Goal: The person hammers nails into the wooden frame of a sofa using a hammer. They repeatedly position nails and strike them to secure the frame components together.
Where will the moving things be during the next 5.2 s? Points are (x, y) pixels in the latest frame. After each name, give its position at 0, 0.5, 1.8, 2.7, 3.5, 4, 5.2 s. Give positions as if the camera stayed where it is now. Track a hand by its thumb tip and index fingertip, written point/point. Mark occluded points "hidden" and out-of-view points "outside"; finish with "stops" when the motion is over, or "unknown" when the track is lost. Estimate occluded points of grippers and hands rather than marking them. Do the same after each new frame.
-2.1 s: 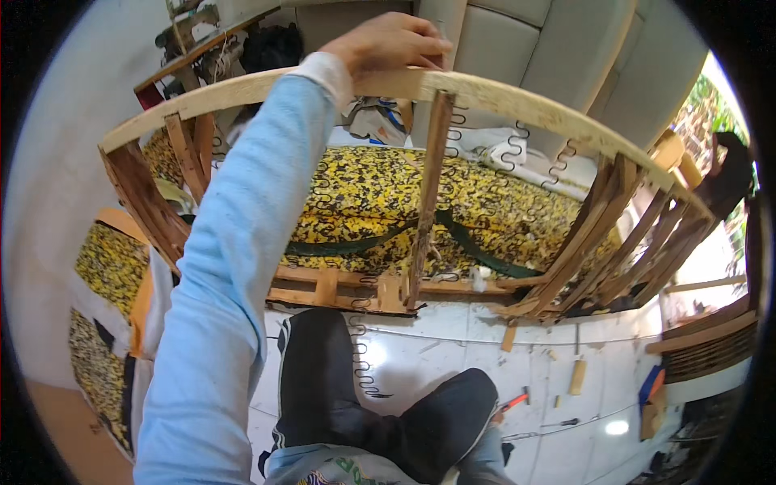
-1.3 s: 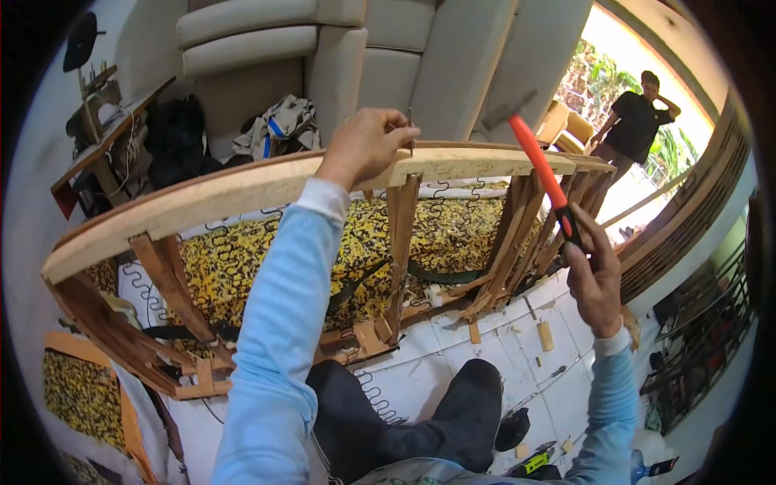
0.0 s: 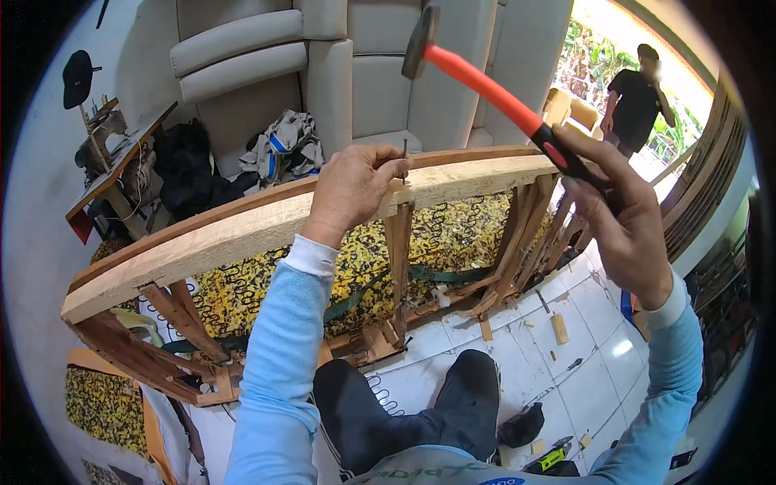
hammer with orange and black handle: (506, 103) (502, 145) (520, 85) (513, 253) (441, 271) (469, 232) (482, 150)
left hand: (402, 162)/(397, 164) (399, 158)/(392, 165) (401, 164)/(395, 167) (413, 235)/(358, 178) (404, 235)/(352, 186) stops
right hand: (567, 197)/(546, 152) (563, 214)/(549, 166) (562, 181)/(545, 140) (499, 290)/(502, 272) (431, 289)/(437, 283) (465, 275)/(471, 258) (551, 167)/(532, 131)

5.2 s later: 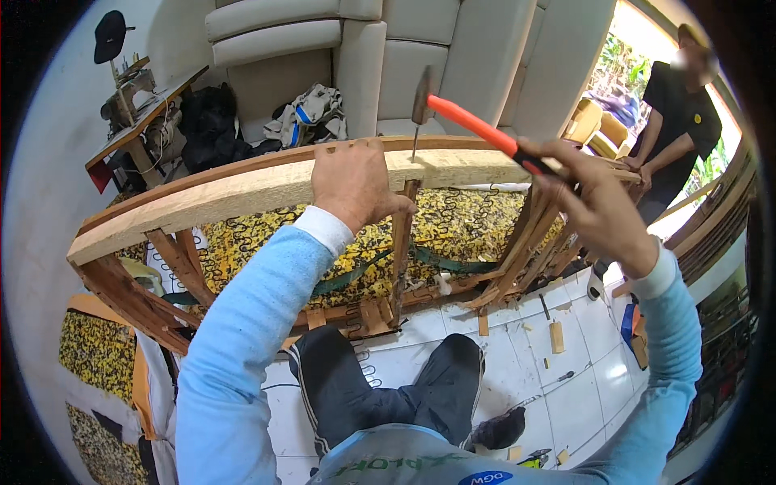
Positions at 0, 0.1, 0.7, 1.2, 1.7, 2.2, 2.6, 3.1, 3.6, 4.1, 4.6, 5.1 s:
hammer with orange and black handle: (491, 136) (565, 51) (486, 268) (476, 258) (499, 139) (531, 71) (584, 26) (525, 86) (474, 180) (429, 253) (417, 249) (475, 330)
right hand: (559, 162)/(544, 123) (595, 121)/(589, 80) (471, 273)/(481, 253) (464, 268)/(471, 247) (537, 206)/(538, 159) (576, 134)/(565, 98) (602, 102)/(595, 71) (567, 150)/(558, 118) (511, 229)/(518, 196) (422, 287)/(434, 273) (418, 274)/(429, 260) (435, 275)/(438, 275)

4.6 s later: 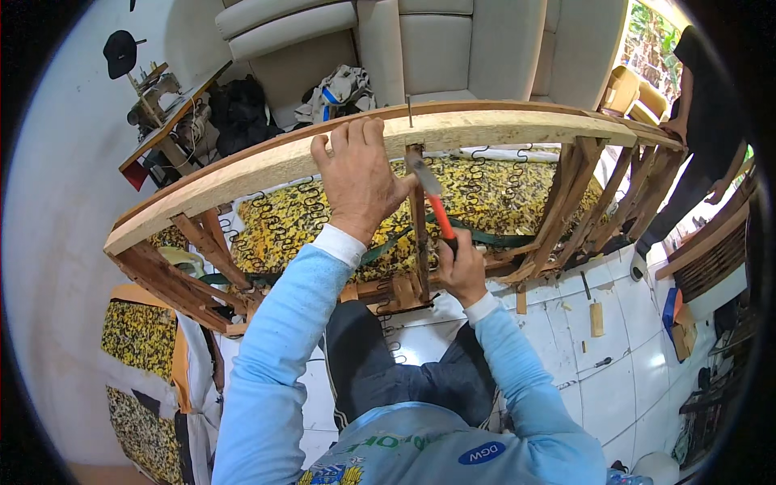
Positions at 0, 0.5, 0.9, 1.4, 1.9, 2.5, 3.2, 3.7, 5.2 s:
hammer with orange and black handle: (441, 218) (500, 306) (514, 290) (492, 190) (497, 121) (548, 173) (591, 230) (530, 232) (490, 292)
left hand: (418, 168)/(380, 124) (425, 173)/(383, 122) (431, 174)/(384, 121) (429, 167)/(387, 125) (429, 144)/(389, 122) (430, 162)/(373, 134) (345, 157)/(329, 149) (333, 163)/(328, 157) (338, 178)/(317, 151)
right hand: (442, 245)/(454, 230) (458, 245)/(463, 246) (467, 255)/(477, 245) (478, 230)/(487, 221) (530, 189)/(537, 153) (607, 76)/(592, 84) (561, 264)/(560, 278) (496, 263)/(498, 278) (455, 257)/(464, 258)

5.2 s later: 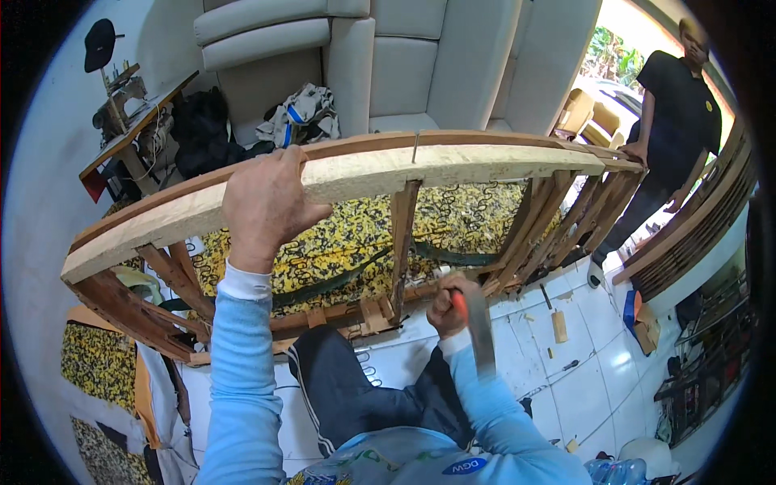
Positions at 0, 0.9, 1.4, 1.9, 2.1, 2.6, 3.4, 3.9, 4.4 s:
hammer with orange and black handle: (461, 306) (587, 235) (529, 170) (600, 127) (543, 179) (582, 148) (648, 92) (572, 169) (505, 226)
left hand: (313, 199)/(293, 171) (315, 202)/(302, 183) (305, 203)/(300, 196) (319, 226)/(301, 179) (320, 227)/(301, 181) stops
right hand: (424, 275)/(432, 276) (534, 279)/(543, 283) (458, 208)/(488, 214) (545, 217)/(547, 190) (580, 266)/(583, 238) (611, 244)/(607, 248) (653, 238)/(641, 220) (702, 209)/(688, 209) (608, 261)/(605, 251)

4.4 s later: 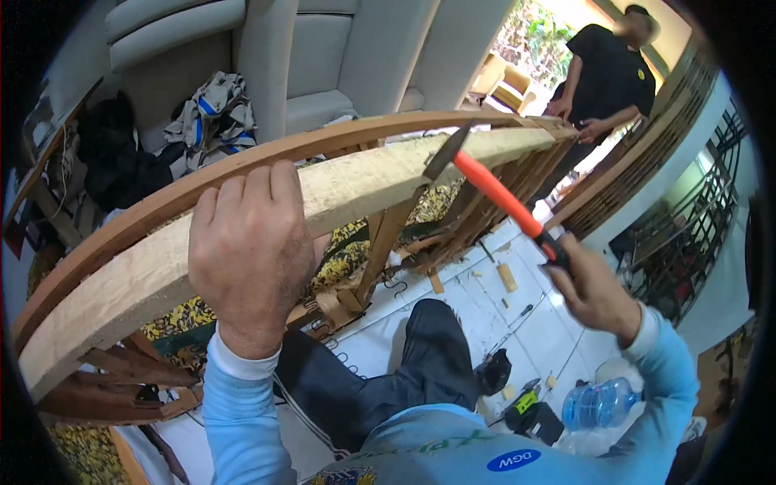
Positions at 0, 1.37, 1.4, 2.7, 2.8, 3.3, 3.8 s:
hammer with orange and black handle: (503, 200) (505, 190) (505, 190) (726, 177) (507, 193) (683, 127) (505, 165)
right hand: (604, 226)/(598, 217) (708, 216)/(687, 185) (695, 215)/(674, 181) (603, 204)/(601, 191) (575, 223)/(571, 206) (609, 199)/(609, 186) (573, 219)/(571, 191)

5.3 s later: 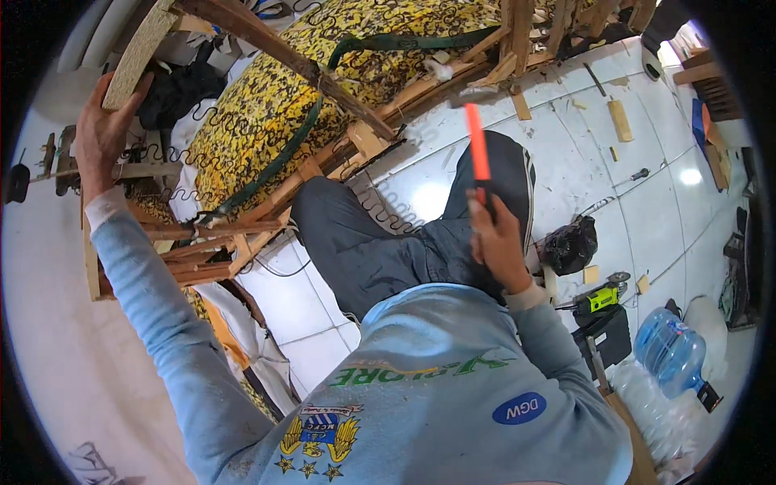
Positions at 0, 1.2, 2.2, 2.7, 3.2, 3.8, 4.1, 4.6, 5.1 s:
hammer with orange and black handle: (479, 155) (445, 174) hidden hidden hidden hidden hidden hidden hidden
left hand: (143, 87)/(120, 74) (159, 57)/(140, 53) (161, 58)/(140, 55) (152, 64)/(133, 59) (151, 68)/(131, 62) stops
right hand: (475, 202)/(471, 201) (429, 175)/(433, 183) unknown

